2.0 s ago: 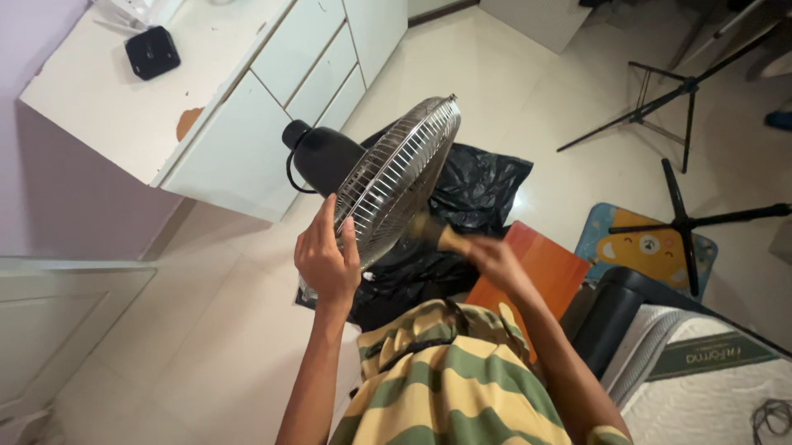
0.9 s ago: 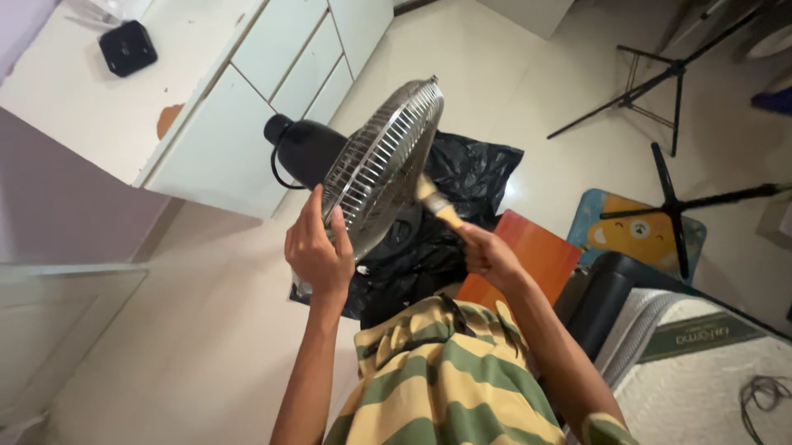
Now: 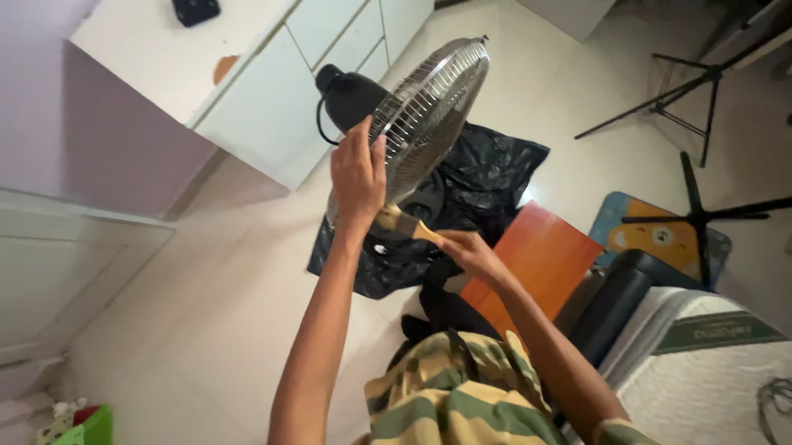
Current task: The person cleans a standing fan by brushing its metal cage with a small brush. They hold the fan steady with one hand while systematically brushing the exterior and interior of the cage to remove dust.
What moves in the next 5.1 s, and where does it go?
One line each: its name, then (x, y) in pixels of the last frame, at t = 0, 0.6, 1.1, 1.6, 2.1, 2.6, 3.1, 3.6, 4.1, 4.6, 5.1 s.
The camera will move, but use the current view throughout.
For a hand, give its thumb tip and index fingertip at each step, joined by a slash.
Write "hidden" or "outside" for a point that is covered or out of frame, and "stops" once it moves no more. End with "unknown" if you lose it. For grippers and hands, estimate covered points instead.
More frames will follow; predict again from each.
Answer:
wooden-handled paintbrush: (417, 229) (458, 182) (442, 201) (448, 193) (474, 168) (548, 105) (513, 116) (513, 129) (527, 103) (509, 124) (516, 133)
right hand: (443, 238)/(433, 231) (468, 217)/(461, 205) (459, 220)/(451, 210) (478, 208)/(466, 204) (516, 178)/(502, 173) (562, 129)/(546, 128) (546, 126)/(531, 128) (549, 132)/(530, 137) (553, 128)/(534, 132) (551, 128)/(532, 132) (559, 137)/(539, 141)

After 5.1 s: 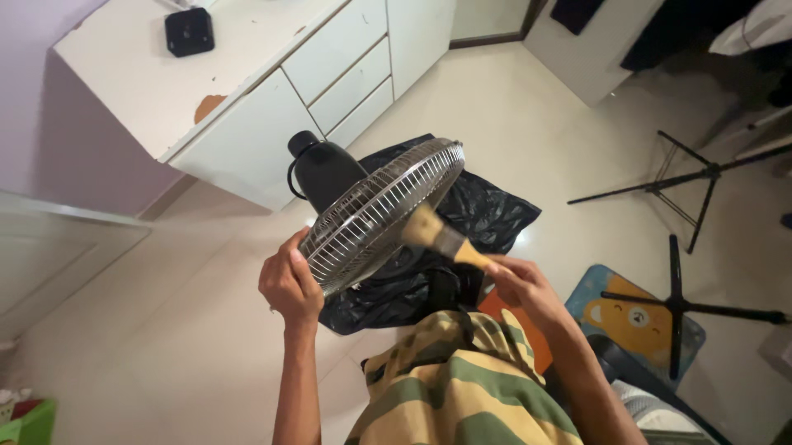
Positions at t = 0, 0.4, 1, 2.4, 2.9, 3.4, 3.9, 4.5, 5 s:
wooden-handled paintbrush: (457, 247) (449, 247) (453, 236) (421, 279) (396, 289) (363, 286) (333, 294) (387, 282) (342, 298)
left hand: (293, 249)/(306, 231) (293, 252)/(304, 235) (291, 253)/(302, 236) (295, 256)/(307, 244) (292, 247)/(301, 237) (304, 236)/(299, 206) (296, 238)/(288, 207) (291, 243)/(287, 210) (282, 244)/(282, 211)
right hand: (495, 263)/(479, 258) (480, 265)/(465, 261) (487, 257)/(475, 260) (452, 305)/(445, 296) (427, 325)/(423, 314) (379, 321)/(378, 312) (351, 328)/(354, 314) (395, 326)/(391, 318) (360, 333)/(358, 325)

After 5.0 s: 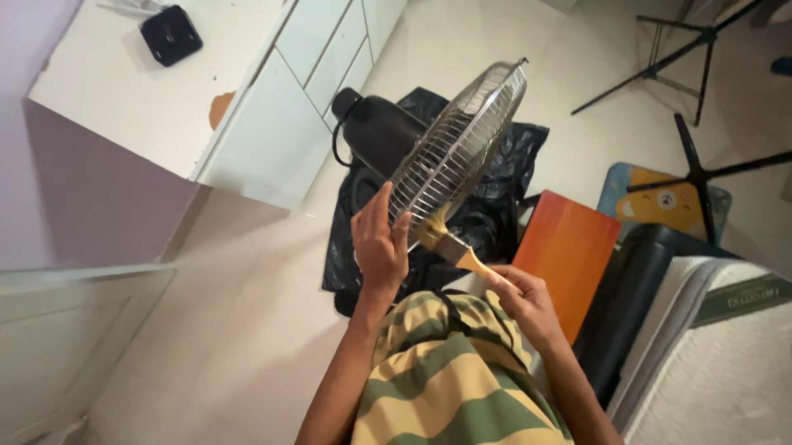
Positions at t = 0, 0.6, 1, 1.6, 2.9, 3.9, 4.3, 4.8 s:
wooden-handled paintbrush: (460, 253) (470, 248) (472, 239) (468, 240) (473, 242) (482, 218) (511, 204) (518, 201)
left hand: (409, 214)/(388, 185) (404, 211)/(384, 184) (405, 211)/(385, 184) (406, 213)/(386, 185) (401, 226)/(380, 198) (415, 215)/(395, 190) (426, 236)/(410, 213) (432, 227)/(409, 213)
right hand: (496, 277)/(484, 273) (501, 277)/(488, 273) (493, 273)/(481, 269) (492, 270)/(477, 270) (501, 265)/(492, 262) (507, 239)/(495, 236) (542, 221)/(529, 224) (548, 206)/(538, 211)

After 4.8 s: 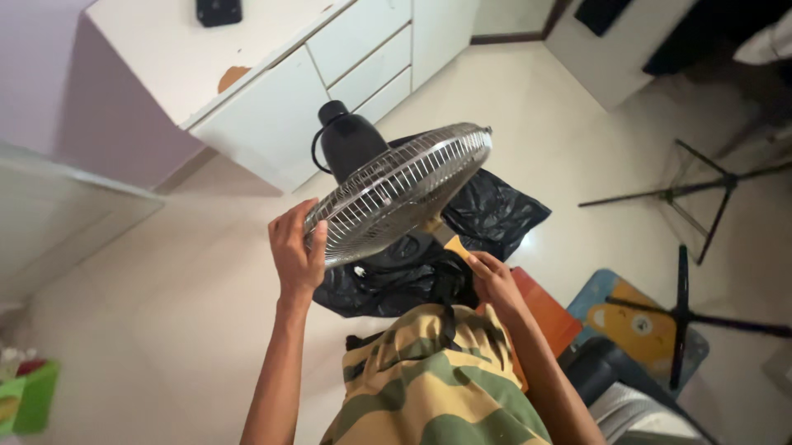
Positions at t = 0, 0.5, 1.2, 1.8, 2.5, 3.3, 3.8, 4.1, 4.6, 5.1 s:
wooden-handled paintbrush: (452, 242) (459, 227) (473, 215) (486, 209) (489, 204) (471, 213) (469, 209) (472, 219) (428, 242) (420, 244)
left hand: (325, 221)/(315, 202) (351, 187)/(340, 178) (344, 192)/(341, 186) (343, 199)/(343, 192) (332, 187)/(334, 181) (329, 183)/(332, 180) (333, 190)/(335, 183) (330, 194)/(331, 185) (327, 197)/(325, 187) (344, 197)/(322, 176)
right hand: (476, 257)/(468, 259) (490, 253)/(477, 251) (495, 228)/(487, 230) (512, 232)/(498, 231) (514, 226)/(502, 224) (503, 230)/(485, 225) (500, 226)/(485, 225) (502, 236)/(485, 233) (460, 258)/(446, 253) (445, 267)/(436, 262)

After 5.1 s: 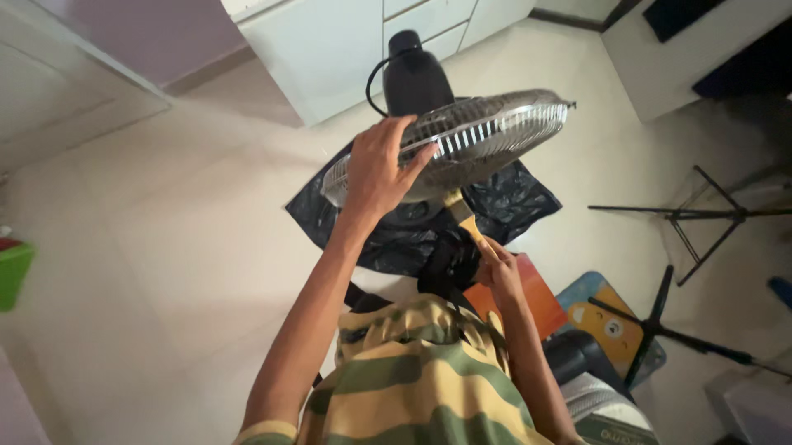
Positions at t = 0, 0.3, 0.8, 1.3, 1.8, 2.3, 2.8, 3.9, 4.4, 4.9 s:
wooden-handled paintbrush: (465, 219) (491, 219) (416, 225) (376, 232) (380, 277) (408, 241) (357, 233) (399, 230) (431, 233) (435, 224)
left hand: (435, 148)/(411, 122) (429, 136)/(411, 112) (426, 138)/(407, 116) (422, 128)/(405, 104) (415, 121)/(432, 103) (419, 115)/(414, 95) (399, 134)/(397, 111) (402, 129)/(404, 106) (412, 132)/(408, 111) (410, 127)/(406, 104)
right hand: (487, 246)/(476, 240) (482, 256)/(473, 256) (423, 253)/(413, 249) (388, 257)/(381, 274) (381, 310)/(377, 302) (401, 273)/(385, 266) (353, 256)/(345, 258) (409, 241)/(398, 242) (445, 255)/(428, 255) (451, 248)/(441, 252)

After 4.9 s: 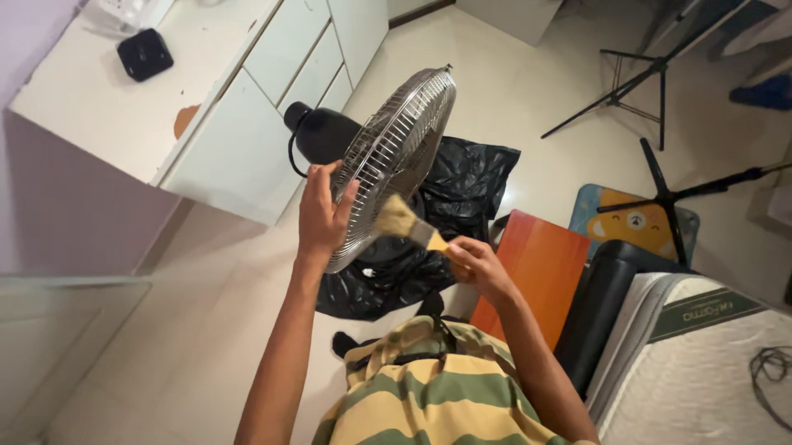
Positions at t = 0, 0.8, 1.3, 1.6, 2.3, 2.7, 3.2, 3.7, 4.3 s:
wooden-handled paintbrush: (428, 236) (432, 226) (419, 233) (428, 242) (429, 226) (432, 229) (426, 220) (429, 223) (405, 249)
left hand: (356, 181)/(340, 164) (348, 186)/(332, 168) (355, 185)/(337, 165) (361, 185)/(343, 167) (356, 181)/(338, 164) (350, 183)/(334, 164) (350, 181)/(335, 165) (346, 182)/(332, 163) (341, 187)/(327, 162)
right hand: (454, 247)/(448, 256) (453, 237)/(455, 240) (444, 241)/(445, 243) (453, 240)/(453, 247) (453, 239)/(450, 247) (455, 238)/(450, 244) (449, 238)/(445, 245) (453, 239)/(449, 248) (417, 272)/(413, 281)

